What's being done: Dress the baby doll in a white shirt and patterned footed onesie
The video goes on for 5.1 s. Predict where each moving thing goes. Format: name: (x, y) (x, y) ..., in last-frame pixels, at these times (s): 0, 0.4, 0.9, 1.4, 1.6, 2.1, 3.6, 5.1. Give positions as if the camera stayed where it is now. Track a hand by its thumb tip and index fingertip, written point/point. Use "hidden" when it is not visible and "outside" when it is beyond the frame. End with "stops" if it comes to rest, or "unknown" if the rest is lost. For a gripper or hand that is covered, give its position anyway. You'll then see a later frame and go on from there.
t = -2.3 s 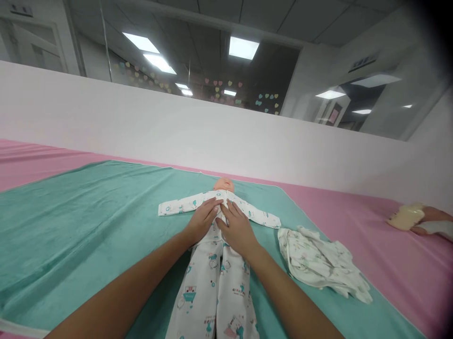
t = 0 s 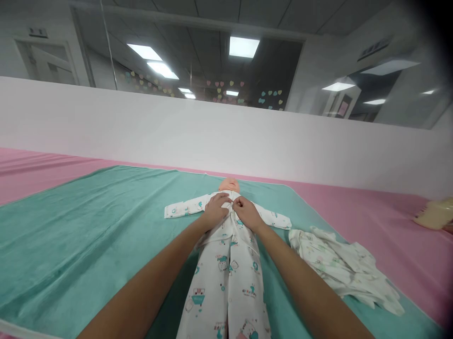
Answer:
left hand: (224, 212)/(233, 204) (223, 213)/(232, 206) (223, 213)/(233, 203) (224, 213)/(232, 206) (224, 213)/(232, 205) (222, 214)/(233, 201) (223, 214)/(232, 215) (222, 214)/(231, 218)
right hand: (236, 206)/(235, 208) (237, 205)/(235, 208) (237, 204)/(236, 207) (235, 207)/(234, 208) (235, 207)/(234, 208) (240, 206)/(239, 208) (233, 227)/(242, 234) (232, 213)/(233, 220)

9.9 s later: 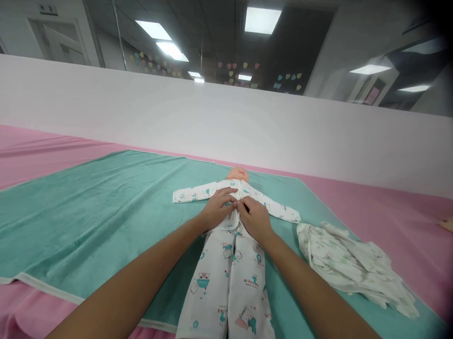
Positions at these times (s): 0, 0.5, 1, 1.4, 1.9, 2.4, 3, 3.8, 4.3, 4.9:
left hand: (237, 203)/(240, 205) (237, 203)/(240, 206) (237, 203)/(240, 206) (238, 203)/(241, 206) (238, 203)/(241, 206) (237, 203)/(240, 206) (238, 203)/(241, 206) (236, 203)/(228, 212) stops

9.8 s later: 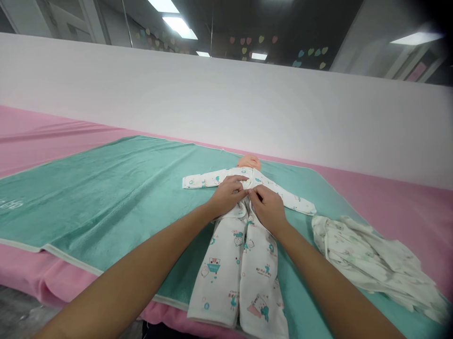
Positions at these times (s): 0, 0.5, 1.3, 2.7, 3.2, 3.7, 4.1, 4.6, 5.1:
white patterned baby shirt: (248, 184) (248, 184) (243, 182) (214, 192) (276, 202) (285, 206) (276, 209) (271, 208) hidden
baby doll: (246, 198) (246, 198) (246, 198) (247, 191) (251, 191) (242, 183) (224, 180) (222, 179) (231, 194)
left hand: (248, 191)/(239, 200) (243, 188)/(234, 197) (190, 175)/(191, 174) (176, 165)/(180, 171) (238, 169)/(240, 167) (273, 199)/(275, 191) (257, 188)/(264, 185) (254, 175)/(258, 171) (258, 188)/(257, 180)
right hand: (253, 191)/(254, 200) (254, 192)/(257, 202) (298, 190)/(298, 193) (222, 175)/(226, 168) (294, 199)/(300, 194) (314, 199)/(312, 206) (341, 195)/(327, 201) (336, 194)/(322, 201) unknown

